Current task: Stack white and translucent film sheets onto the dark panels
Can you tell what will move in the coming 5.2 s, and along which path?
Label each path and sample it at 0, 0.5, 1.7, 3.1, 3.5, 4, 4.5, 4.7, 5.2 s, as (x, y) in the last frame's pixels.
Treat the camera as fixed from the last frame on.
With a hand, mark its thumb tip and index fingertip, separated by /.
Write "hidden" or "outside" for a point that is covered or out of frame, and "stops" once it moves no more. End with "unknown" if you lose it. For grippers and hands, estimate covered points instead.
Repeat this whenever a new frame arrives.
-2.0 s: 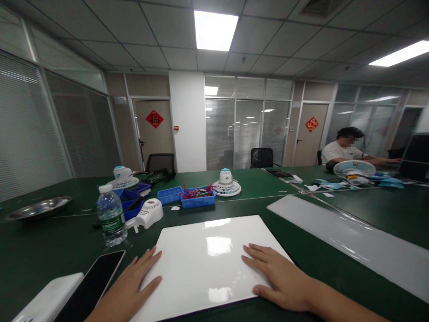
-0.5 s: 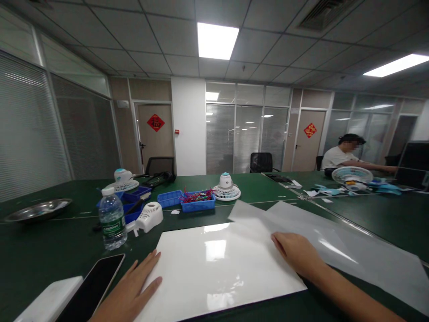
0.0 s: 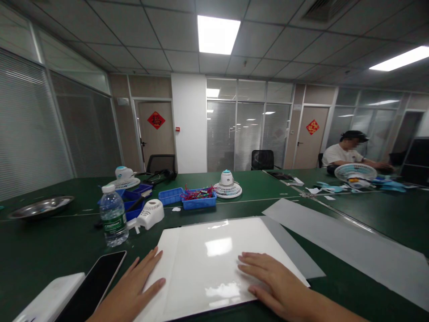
glossy translucent film sheet: (238, 261) (223, 263) (220, 263) hidden hidden hidden hidden hidden hidden
matte translucent film sheet: (349, 240) (349, 240) (349, 240) (255, 257) (244, 259) (220, 264) stops
right hand: (254, 291)/(239, 267) (258, 270)/(252, 257) (262, 292)/(247, 259) (254, 281)/(243, 264) (256, 272)/(252, 255) (259, 260)/(259, 258) (256, 276)/(250, 258) stops

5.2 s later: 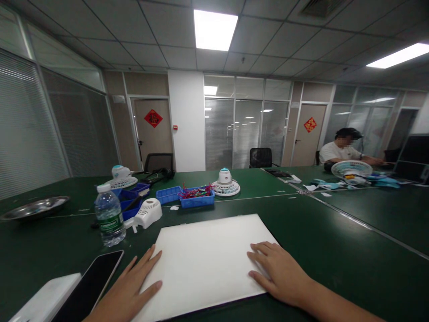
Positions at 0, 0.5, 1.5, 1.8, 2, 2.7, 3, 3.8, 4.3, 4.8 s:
dark flat panel: hidden hidden hidden (220, 265) (220, 260) (214, 253) (215, 252) (220, 253) (224, 260) (248, 247)
matte translucent film sheet: (214, 263) (216, 263) (218, 264) (219, 261) (219, 255) (214, 247) (215, 245) (222, 243) (227, 252) (248, 230)
left hand: (158, 280)/(161, 253) (159, 281)/(162, 253) (158, 282)/(161, 254) (158, 283)/(161, 254) (157, 282)/(160, 253) (133, 255)/(149, 244) (149, 268)/(155, 242) (158, 274)/(166, 254) (164, 291)/(179, 274) (157, 265)/(160, 244)
right hand: (252, 276)/(247, 255) (253, 275)/(248, 255) (270, 241)/(267, 229) (283, 236)/(269, 220) (283, 238)/(271, 214) (280, 227)/(276, 231) (282, 225)/(279, 229) (296, 239)/(294, 230) (269, 273)/(262, 270) (287, 239)/(276, 234)

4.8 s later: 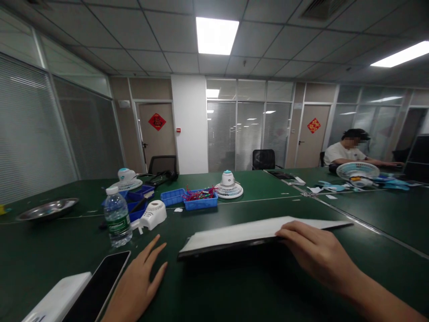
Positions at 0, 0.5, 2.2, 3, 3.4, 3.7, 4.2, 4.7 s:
dark flat panel: (251, 248) (309, 229) (230, 277) (226, 270) stops
white opaque sheet: hidden hidden (333, 259) (338, 249) (343, 248) (341, 252) (236, 266) (225, 266)
matte translucent film sheet: (251, 232) hidden (353, 233) stops
left hand: (164, 265)/(167, 245) (161, 270)/(164, 257) (166, 272)/(173, 258) (168, 271)/(166, 257) (168, 271)/(166, 254) (168, 271)/(166, 253) (158, 261)/(161, 246) (158, 277)/(168, 253)
right hand: (289, 240)/(278, 235) (324, 216)/(320, 212) (257, 321)/(243, 304) (300, 231)/(301, 237) (313, 233)/(307, 232) (300, 231)/(297, 229) (257, 303)/(257, 302) (269, 314)/(246, 311)

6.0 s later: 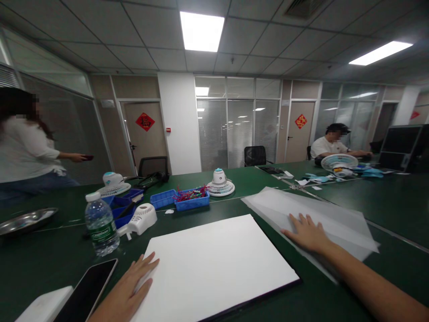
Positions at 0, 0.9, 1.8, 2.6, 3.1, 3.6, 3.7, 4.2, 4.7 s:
glossy translucent film sheet: hidden hidden hidden (305, 222) (308, 222) (221, 260) (221, 262) (215, 265) (212, 264)
matte translucent film sheet: (310, 224) (313, 225) (219, 264) (211, 266) (211, 266) hidden hidden hidden hidden
left hand: (151, 279)/(159, 260) (150, 281)/(158, 262) (147, 275)/(150, 255) (144, 278)/(153, 256) (147, 279)/(153, 257) (145, 273)/(152, 257) (145, 271)/(150, 256) (147, 278)/(151, 256) (149, 276)/(153, 256)
right hand: (284, 228)/(291, 215) (289, 229)/(295, 228) (246, 299)/(233, 291) (283, 228)/(288, 218) (288, 225)/(285, 223) (249, 284)/(238, 276) (248, 286)/(238, 278) (248, 302)/(233, 293) (251, 292)/(237, 277)

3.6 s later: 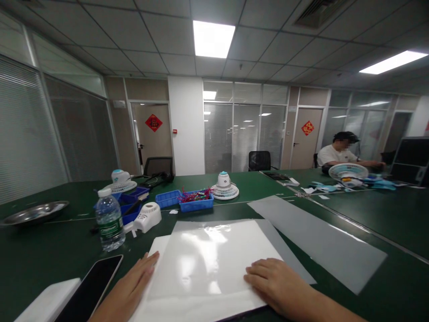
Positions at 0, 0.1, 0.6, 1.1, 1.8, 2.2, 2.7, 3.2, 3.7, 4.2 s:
glossy translucent film sheet: (228, 264) (228, 266) (222, 268) (219, 267) (219, 268) (219, 270) (219, 270) (219, 270) hidden hidden
glossy translucent film sheet: (316, 235) (316, 235) (316, 235) (316, 235) (316, 235) (318, 233) (321, 233) (248, 214) (219, 273) (215, 273)
left hand: (153, 270)/(159, 255) (153, 268)/(157, 254) (155, 275)/(158, 254) (156, 274)/(160, 255) (156, 281)/(163, 257) (156, 279)/(162, 258) (157, 280)/(163, 259) (154, 279)/(161, 258) (154, 280)/(155, 254) (149, 272)/(157, 254)
right hand: (256, 290)/(244, 281) (255, 292)/(244, 283) (255, 308)/(241, 298) (259, 299)/(244, 282) (268, 251)/(267, 238) (293, 237)/(299, 234) (293, 238)/(297, 231) (281, 233)/(274, 218) (267, 311)/(244, 273) (268, 254)/(270, 242)

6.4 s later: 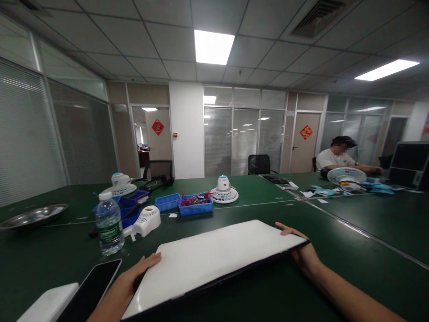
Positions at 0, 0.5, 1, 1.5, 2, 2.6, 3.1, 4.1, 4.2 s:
dark flat panel: (218, 263) (217, 261) (227, 266) (228, 266) (261, 245) (291, 246) (292, 247) (222, 283) (223, 279)
glossy translucent film sheet: (217, 255) (215, 253) (226, 261) (226, 261) (261, 238) (275, 229) (285, 223) (333, 247) (333, 247)
left hand: (148, 277)/(159, 258) (151, 288)/(165, 263) (157, 299)/(177, 279) (156, 295)/(178, 277) (156, 277)/(158, 252) (155, 278)/(157, 256) (155, 279)/(156, 257) (146, 260)/(153, 259) (154, 266)/(158, 262)
right hand: (286, 234)/(282, 236) (285, 246)/(288, 231) (275, 270)/(267, 267) (273, 272)/(269, 273) (287, 251)/(280, 245) (311, 237)/(303, 235) (308, 243)/(293, 235) unknown

